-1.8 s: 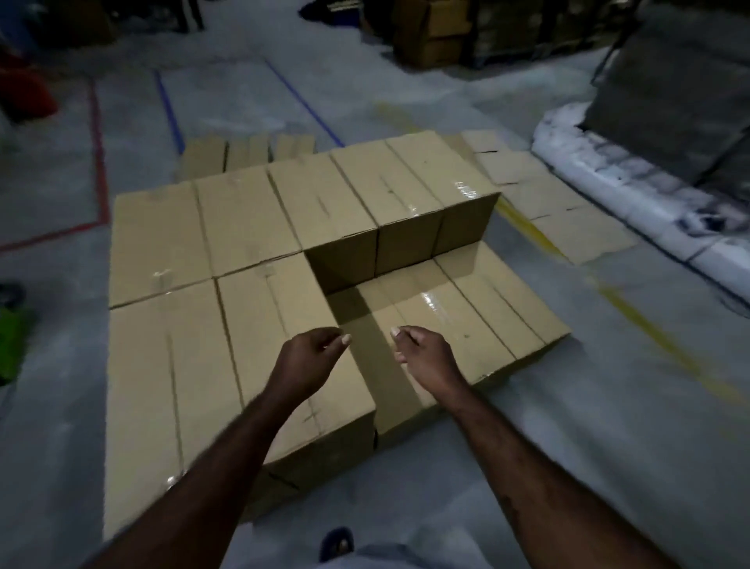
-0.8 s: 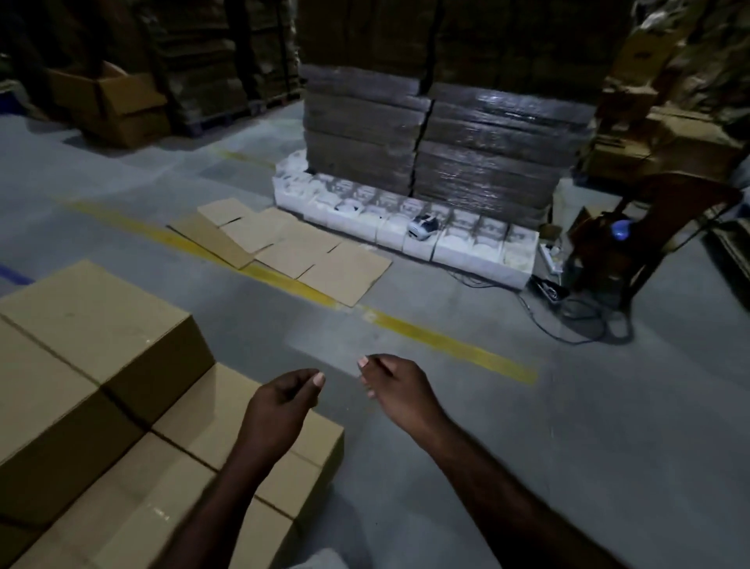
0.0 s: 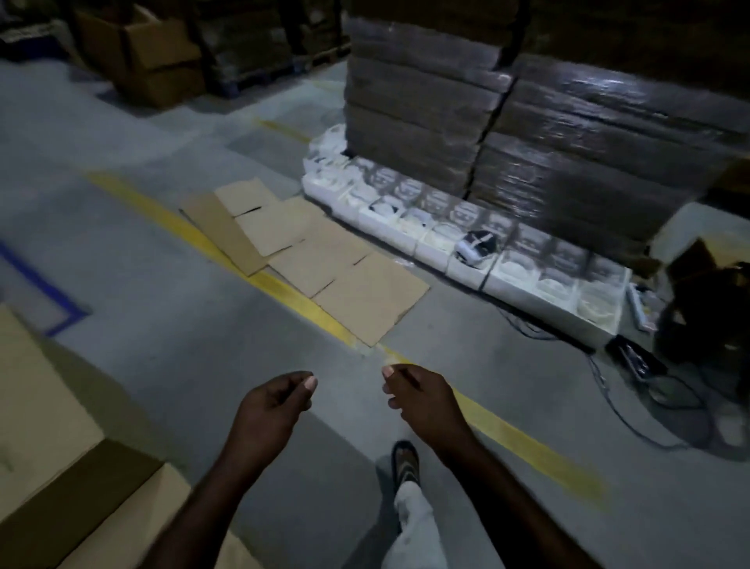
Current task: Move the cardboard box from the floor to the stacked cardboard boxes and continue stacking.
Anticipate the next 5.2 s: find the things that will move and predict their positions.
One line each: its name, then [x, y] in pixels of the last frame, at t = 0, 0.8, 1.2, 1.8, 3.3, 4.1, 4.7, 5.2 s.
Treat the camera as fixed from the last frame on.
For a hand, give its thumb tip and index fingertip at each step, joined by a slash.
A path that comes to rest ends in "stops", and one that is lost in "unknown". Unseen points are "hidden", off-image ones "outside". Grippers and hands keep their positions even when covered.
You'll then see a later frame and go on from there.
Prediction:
left hand: [312, 380]/[316, 380] [119, 241]/[123, 246] [12, 183]/[23, 190] outside outside outside outside outside
right hand: [385, 367]/[390, 392] [179, 192]/[192, 211] [81, 169]/[87, 178] outside outside outside outside outside

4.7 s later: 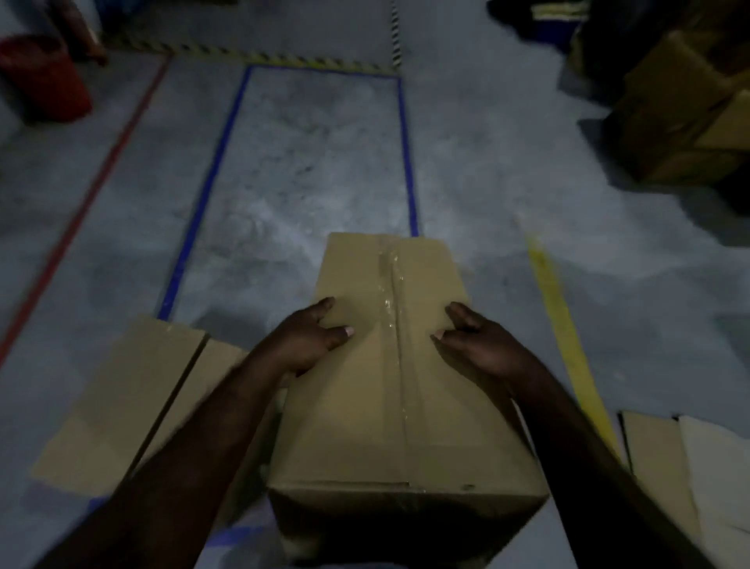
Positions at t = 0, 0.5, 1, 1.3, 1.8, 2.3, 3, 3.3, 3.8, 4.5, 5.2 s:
taped brown cardboard box: [401, 381] [509, 455] outside outside outside outside hidden hidden hidden hidden hidden
left hand: [355, 326]/[334, 294] [504, 399]/[492, 350] outside outside outside unknown
right hand: [434, 337]/[446, 308] [590, 466]/[630, 452] outside outside unknown

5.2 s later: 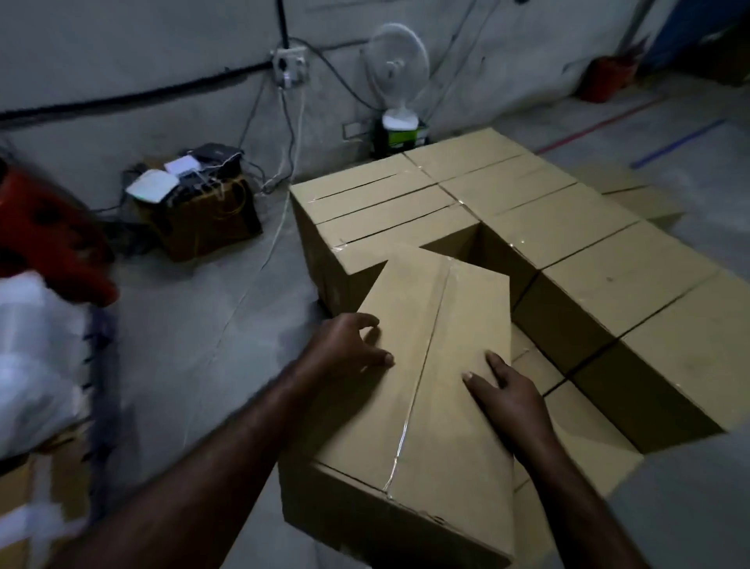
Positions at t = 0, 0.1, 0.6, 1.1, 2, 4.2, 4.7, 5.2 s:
taped brown cardboard box: [416, 393] [420, 369] [436, 272] [437, 259] [437, 262] hidden hidden [399, 308]
left hand: [392, 357]/[377, 316] [400, 335]/[389, 297] [414, 262]/[417, 237] [410, 262]/[424, 245] [404, 261]/[411, 260] unknown
right hand: [466, 371]/[488, 347] [469, 355]/[494, 335] [459, 292]/[486, 286] [443, 295]/[467, 293] [440, 302]/[460, 302] unknown

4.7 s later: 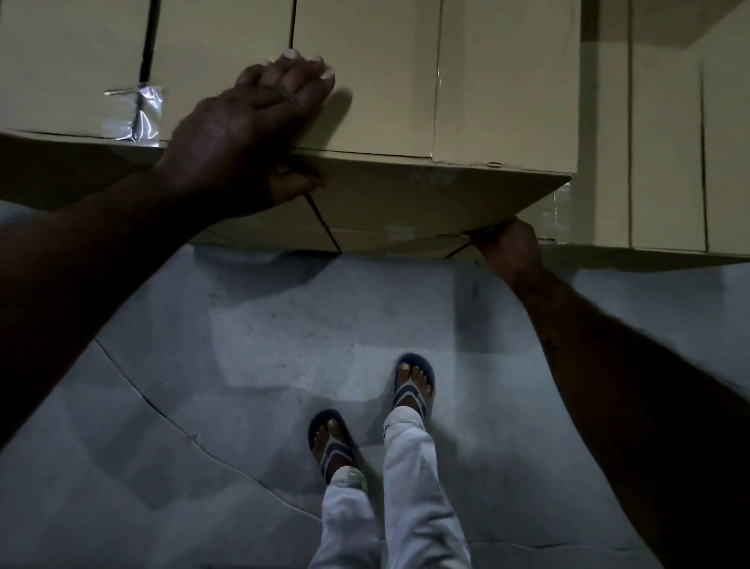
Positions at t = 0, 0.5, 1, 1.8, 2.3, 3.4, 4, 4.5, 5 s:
taped brown cardboard box: hidden [436, 96] [439, 75] outside outside hidden hidden hidden hidden

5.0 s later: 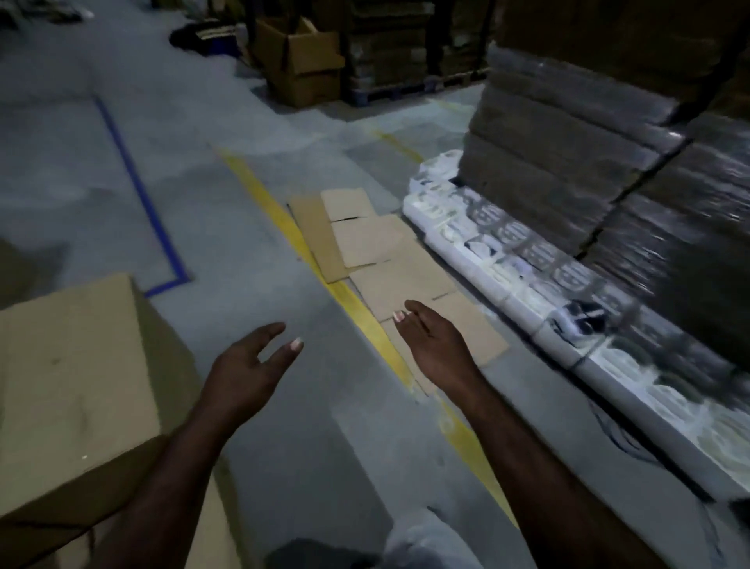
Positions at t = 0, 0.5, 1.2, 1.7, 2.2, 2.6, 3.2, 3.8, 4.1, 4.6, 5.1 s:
left hand: [300, 339]/[286, 321] [190, 215]/[175, 230] [86, 127]/[78, 149] [30, 106]/[20, 122] outside outside outside outside outside outside outside
right hand: [397, 314]/[402, 302] [266, 182]/[268, 184] [143, 116]/[148, 124] [80, 91]/[82, 102] outside outside outside outside outside outside outside

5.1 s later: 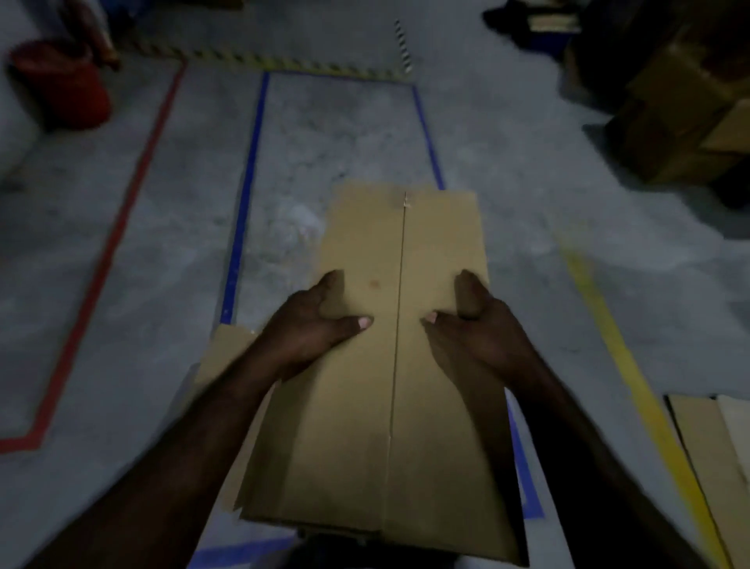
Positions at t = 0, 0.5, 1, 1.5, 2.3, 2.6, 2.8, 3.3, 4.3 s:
taped brown cardboard box: [396, 358] [519, 399] outside outside outside outside hidden hidden hidden
left hand: [371, 317]/[336, 266] [557, 368]/[520, 282] outside outside outside unknown
right hand: [426, 315]/[448, 280] [621, 399]/[686, 360] outside outside unknown

